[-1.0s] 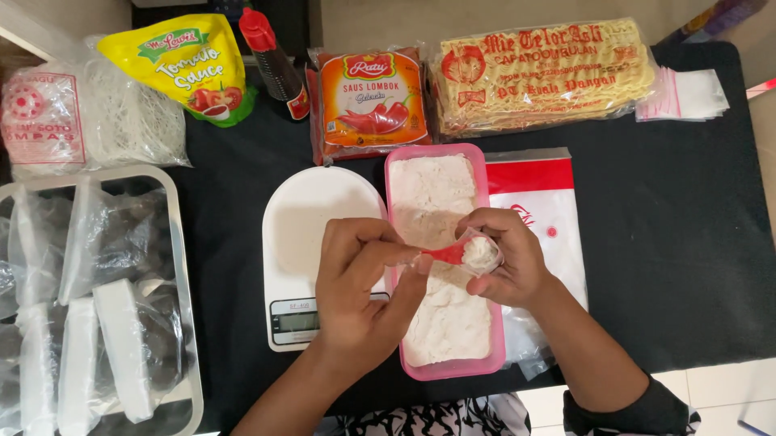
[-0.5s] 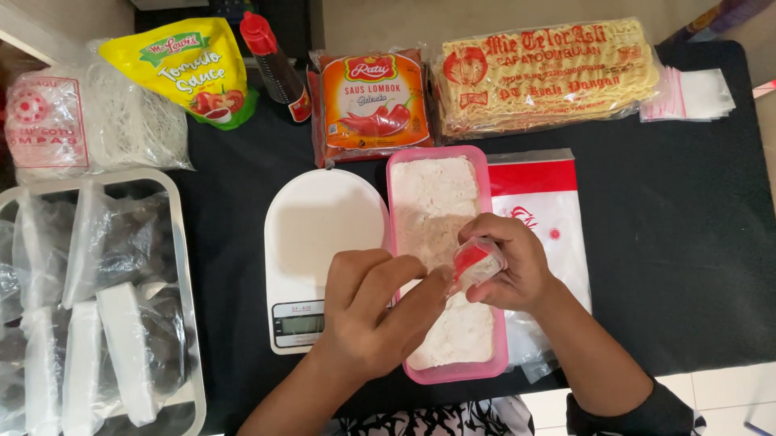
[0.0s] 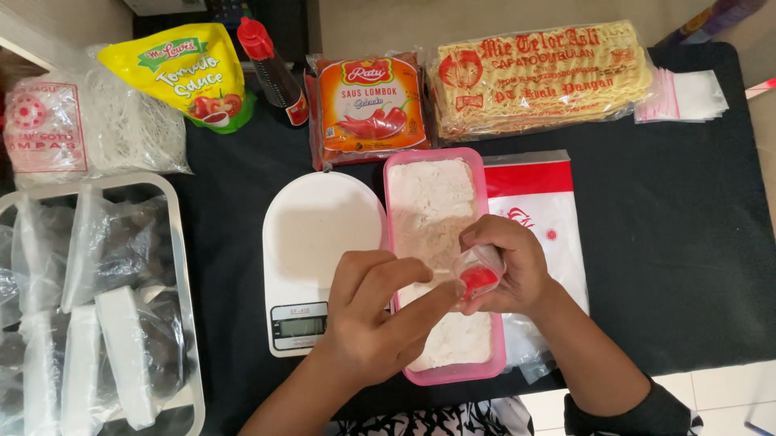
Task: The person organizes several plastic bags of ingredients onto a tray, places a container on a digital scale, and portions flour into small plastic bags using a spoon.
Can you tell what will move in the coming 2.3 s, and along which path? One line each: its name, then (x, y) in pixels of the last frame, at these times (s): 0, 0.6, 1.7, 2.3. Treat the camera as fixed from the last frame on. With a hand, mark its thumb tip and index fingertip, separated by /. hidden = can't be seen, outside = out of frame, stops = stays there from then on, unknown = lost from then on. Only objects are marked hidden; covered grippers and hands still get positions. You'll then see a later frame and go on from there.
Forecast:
small red plastic spoon: (473, 280) (421, 263) (387, 257) (471, 268)
small clear plastic bag of flour: (480, 269) (497, 255) (472, 267) (477, 269)
left hand: (435, 286)/(454, 283) (397, 253)/(398, 251) (352, 238)/(349, 264) (453, 281)/(451, 281)
right hand: (464, 316)/(467, 243) (502, 284)/(484, 231) (461, 312)/(462, 240) (468, 308)/(462, 241)

